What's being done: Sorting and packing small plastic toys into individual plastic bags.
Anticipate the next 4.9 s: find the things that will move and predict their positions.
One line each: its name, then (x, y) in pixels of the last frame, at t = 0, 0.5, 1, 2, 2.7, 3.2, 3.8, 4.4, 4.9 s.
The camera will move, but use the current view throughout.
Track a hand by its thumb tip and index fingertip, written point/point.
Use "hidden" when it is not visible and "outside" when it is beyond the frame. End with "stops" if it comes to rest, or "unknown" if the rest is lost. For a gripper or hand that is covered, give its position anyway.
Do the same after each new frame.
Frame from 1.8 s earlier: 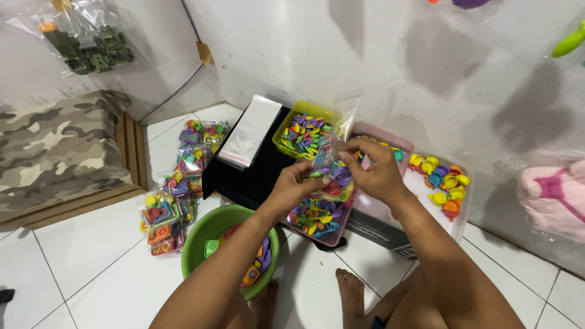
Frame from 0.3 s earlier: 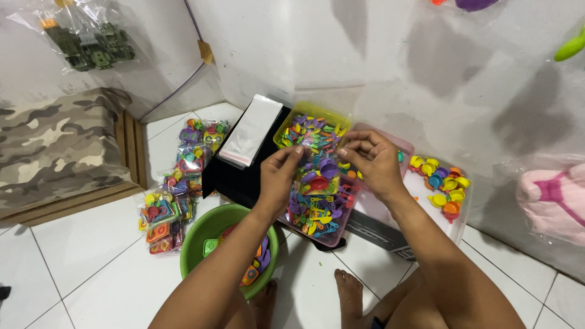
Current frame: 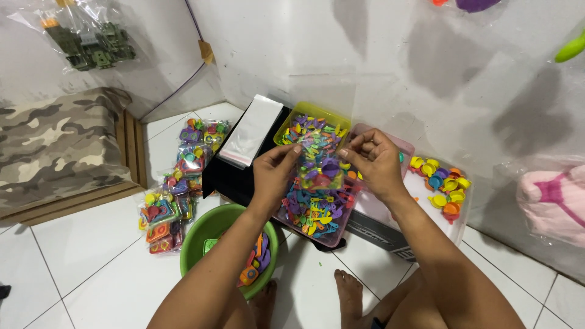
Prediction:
clear bag filled with colorful toys: (322, 166) (318, 162) (317, 155) (321, 158) (323, 164) (324, 167) (332, 168) (270, 116) (141, 185)
left hand: (301, 152)/(300, 147) (300, 152)/(296, 140) (299, 154)/(299, 144) (306, 159)/(304, 147) (302, 161)/(305, 152) (304, 157)/(300, 155) (327, 184)/(316, 158) (262, 142)/(250, 118) (136, 198)/(128, 190)
right hand: (343, 152)/(354, 142) (337, 153)/(339, 144) (339, 158)/(342, 145) (343, 158)/(342, 151) (343, 158)/(341, 152) (343, 155)/(342, 149) (350, 148)/(355, 134) (343, 162)/(357, 119) (376, 159)/(371, 149)

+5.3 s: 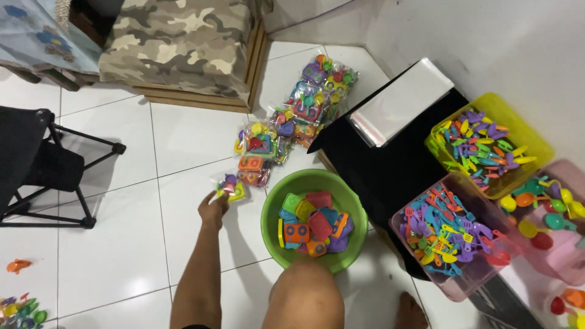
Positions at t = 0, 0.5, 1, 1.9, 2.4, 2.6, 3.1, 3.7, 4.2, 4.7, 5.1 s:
clear bag filled with colorful toys: (231, 187) (239, 200) stops
clear plastic bag: hidden hidden (399, 92) (374, 157) (441, 216) (447, 212) (459, 211) (481, 192) (407, 147) (393, 196) (415, 203)
pink toy stove: (320, 226) (320, 226) (320, 226) (320, 226) (320, 226) (320, 226) (320, 226) (320, 226) (320, 226) (366, 225) (433, 225)
left hand: (225, 193)/(212, 192) (240, 200)/(229, 198) (358, 142)/(354, 116) (350, 189)/(362, 159) (423, 219)/(430, 210) (447, 215)/(453, 155) (456, 185)/(439, 155) (475, 187)/(428, 131) (391, 130)/(384, 118) (397, 149)/(383, 130) (418, 158)/(415, 143)
right hand: (550, 207)/(546, 190) (519, 213)/(536, 173) (485, 202)/(485, 178) (518, 227)/(523, 200) (450, 231)/(480, 170) (471, 217)/(499, 171) (490, 212)/(535, 198) (480, 195)/(521, 174) (397, 209)/(392, 207) (309, 231)/(315, 205) (328, 253)/(324, 249)

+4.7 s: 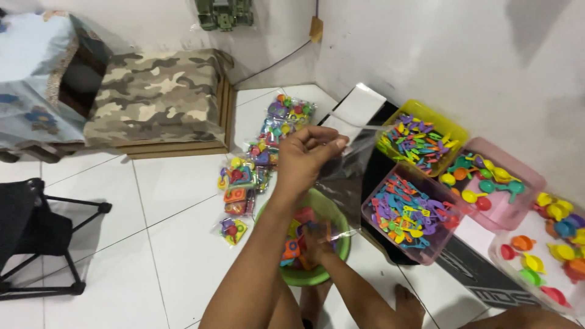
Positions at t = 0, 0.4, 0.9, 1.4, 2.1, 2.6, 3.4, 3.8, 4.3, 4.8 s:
clear plastic bag: (346, 178) (360, 180) (428, 197) (455, 226) (447, 228) (445, 227) (449, 220) (451, 215) (456, 211) (454, 207)
pink toy stove: (348, 226) (396, 209) (509, 170) (537, 170) (481, 178) (473, 177) (458, 171) (452, 196) (455, 197) (449, 198)
left hand: (341, 144)/(332, 134) (356, 147)/(353, 138) (414, 168)/(402, 155) (447, 198)/(441, 184) (447, 199)/(440, 185) (446, 195)/(437, 180) (440, 181)/(432, 165) (439, 181)/(432, 168) (457, 181)/(458, 175) (451, 174)/(454, 167)
right hand: (300, 250)/(303, 225) (317, 260)/(313, 258) (531, 185)/(556, 165) (544, 183)/outside (489, 186)/(525, 170) (493, 178)/(517, 177) (490, 184)/(501, 183) (485, 189)/(497, 194) (476, 192)/(480, 189) (471, 191)/(482, 169)

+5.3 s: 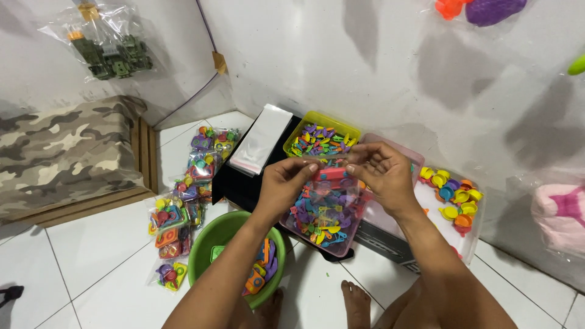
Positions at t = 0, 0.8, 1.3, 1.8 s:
clear plastic bag: (329, 192) (330, 181) (346, 180) (347, 184)
pink toy stove: (331, 175) (331, 178) (348, 176) (347, 184)
yellow toy cup: (434, 228) (434, 228) (434, 228) (435, 212)
left hand: (317, 168)/(317, 163) (324, 172)/(322, 164) (339, 163)/(339, 157) (335, 167)/(338, 160)
right hand: (346, 169)/(354, 147) (380, 158)/(384, 145) (440, 221)/(443, 218) (436, 214)/(438, 213)

